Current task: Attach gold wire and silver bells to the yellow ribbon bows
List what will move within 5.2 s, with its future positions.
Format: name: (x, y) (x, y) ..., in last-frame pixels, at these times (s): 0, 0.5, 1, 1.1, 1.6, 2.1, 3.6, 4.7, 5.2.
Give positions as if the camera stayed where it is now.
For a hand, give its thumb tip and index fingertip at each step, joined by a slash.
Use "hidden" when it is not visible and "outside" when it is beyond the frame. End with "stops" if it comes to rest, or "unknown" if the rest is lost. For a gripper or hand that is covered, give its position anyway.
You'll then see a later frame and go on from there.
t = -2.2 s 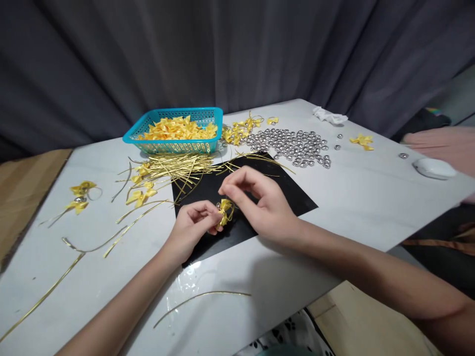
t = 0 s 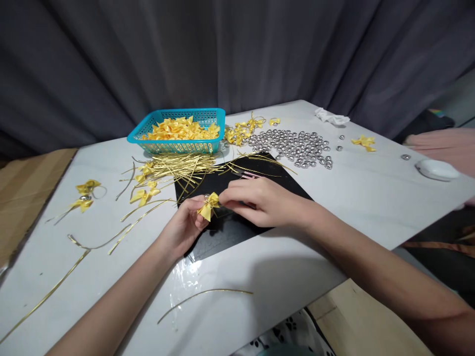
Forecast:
left hand: (207, 205)/(203, 210) (207, 203)/(203, 208) (205, 202)/(197, 210) (206, 201)/(198, 210) (216, 202)/(212, 208) (218, 202)/(215, 209) (214, 200)/(216, 208) (218, 201)/(211, 209) (216, 200)/(210, 210)
right hand: (228, 206)/(223, 213) (215, 204)/(211, 209) (218, 200)/(225, 200) (214, 208)/(222, 200) (218, 201)/(218, 201) (221, 199)/(221, 204) (218, 209)/(219, 206) (216, 199)/(223, 207) (225, 196)/(230, 198)

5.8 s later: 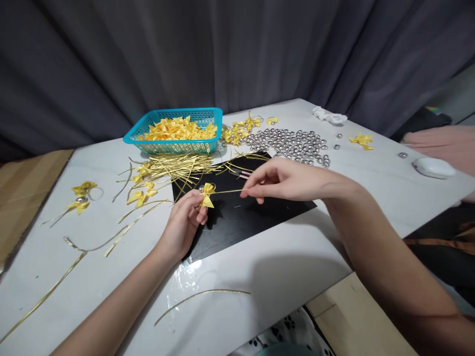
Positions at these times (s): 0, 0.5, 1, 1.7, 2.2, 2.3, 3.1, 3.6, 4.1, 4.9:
yellow ribbon bow with gold wire and silver bell: (207, 195) (215, 201) (216, 199) (215, 199) (214, 200) (214, 203) (213, 201) (216, 200) (217, 196) (209, 198)
left hand: (207, 196)/(201, 203) (215, 200)/(212, 208) (216, 200)/(212, 209) (213, 198)/(212, 207) (214, 199)/(213, 209) (214, 200)/(213, 210) (214, 200)/(213, 209) (216, 200)/(215, 209) (222, 204)/(218, 210) (212, 203)/(212, 212)
right hand: (245, 194)/(242, 201) (228, 193)/(221, 203) (219, 195)/(221, 201) (226, 196)/(227, 195) (218, 202)/(217, 203) (219, 200)/(215, 199) (218, 199)/(216, 198) (225, 193)/(224, 196) (222, 189)/(223, 193) (219, 194)/(217, 191)

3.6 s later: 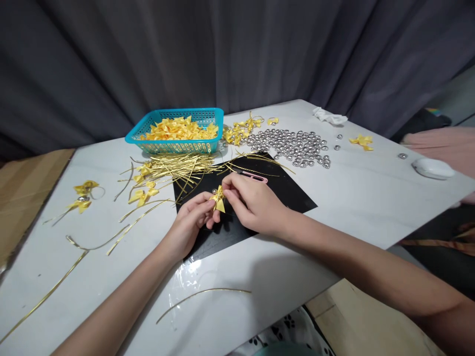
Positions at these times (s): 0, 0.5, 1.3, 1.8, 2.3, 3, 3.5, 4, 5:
yellow ribbon bow with gold wire and silver bell: (218, 199) (219, 196) (211, 197) (212, 199) (215, 202) (217, 205) (215, 204) (210, 198) (225, 206)
left hand: (218, 199)/(216, 208) (224, 203)/(219, 210) (213, 202)/(213, 211) (217, 206)/(219, 214) (221, 208)/(223, 220) (223, 204)/(220, 226) (218, 203)/(215, 225) (214, 198)/(213, 216) (222, 206)/(218, 227)
right hand: (227, 192)/(226, 195) (224, 188)/(225, 193) (221, 194)/(219, 190) (216, 194)/(217, 199) (212, 200)/(218, 206) (221, 199)/(225, 204) (225, 187)/(229, 190) (228, 214)/(232, 223) (261, 208)/(260, 224)

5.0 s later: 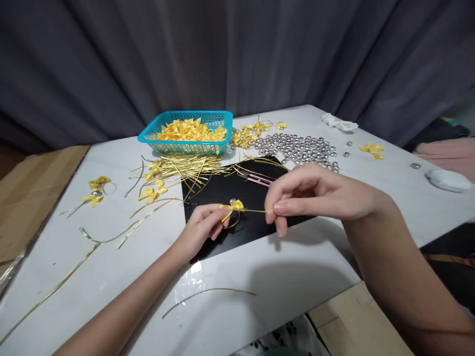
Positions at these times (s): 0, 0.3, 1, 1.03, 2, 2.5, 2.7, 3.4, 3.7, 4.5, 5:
yellow ribbon bow with gold wire and silver bell: (235, 208) (234, 210) (225, 202) (225, 202) (226, 200) (223, 196) (223, 195) (220, 194) (221, 194) (224, 196) (225, 197)
left hand: (230, 207)/(225, 228) (232, 207)/(224, 227) (222, 200)/(225, 218) (222, 200)/(225, 218) (225, 202)/(228, 217) (224, 200)/(228, 210) (220, 197)/(229, 206) (219, 194)/(230, 200) (220, 195)/(229, 200) (222, 197)/(230, 208) (223, 198)/(232, 207)
right hand: (272, 211)/(271, 227) (269, 222)/(268, 234) (245, 233)/(244, 246) (242, 223)/(244, 237) (228, 200)/(234, 204) (230, 193)/(233, 196) (233, 189)/(235, 197) (228, 205)/(238, 214) (244, 191)/(240, 191) (229, 198)/(231, 202) (235, 195)/(243, 205)

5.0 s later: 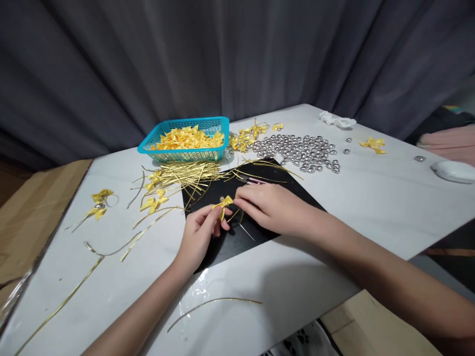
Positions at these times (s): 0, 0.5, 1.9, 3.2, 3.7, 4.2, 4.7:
yellow ribbon bow with gold wire and silver bell: (225, 204) (223, 204) (225, 204) (229, 208) (221, 202) (217, 198) (217, 199)
left hand: (222, 205)/(232, 213) (224, 204)/(229, 222) (219, 202)/(217, 204) (231, 210)/(223, 204) (221, 204)/(212, 199) (217, 201)/(207, 199) (218, 203)/(212, 201)
right hand: (234, 201)/(244, 211) (232, 208)/(238, 215) (232, 192)/(243, 199) (229, 211)/(227, 204) (234, 212)/(232, 202) (238, 207)/(241, 213) (259, 224)/(255, 231)

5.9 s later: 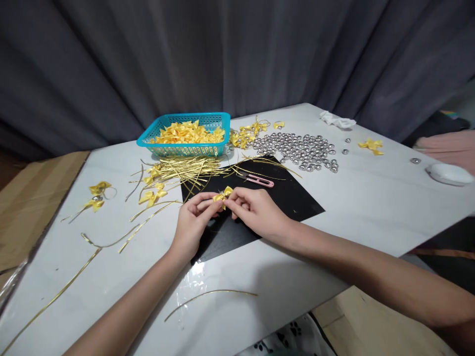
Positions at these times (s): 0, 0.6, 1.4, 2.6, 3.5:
yellow ribbon bow with gold wire and silver bell: (223, 195) (226, 196) (223, 196) (235, 207) (222, 201)
left hand: (225, 201)/(219, 197) (225, 201)/(221, 201) (220, 198)/(216, 198) (235, 209)/(232, 208) (223, 202)/(221, 197)
right hand: (224, 202)/(228, 210) (225, 207)/(230, 216) (226, 209)/(227, 212) (231, 199)/(230, 202) (233, 204)/(231, 211)

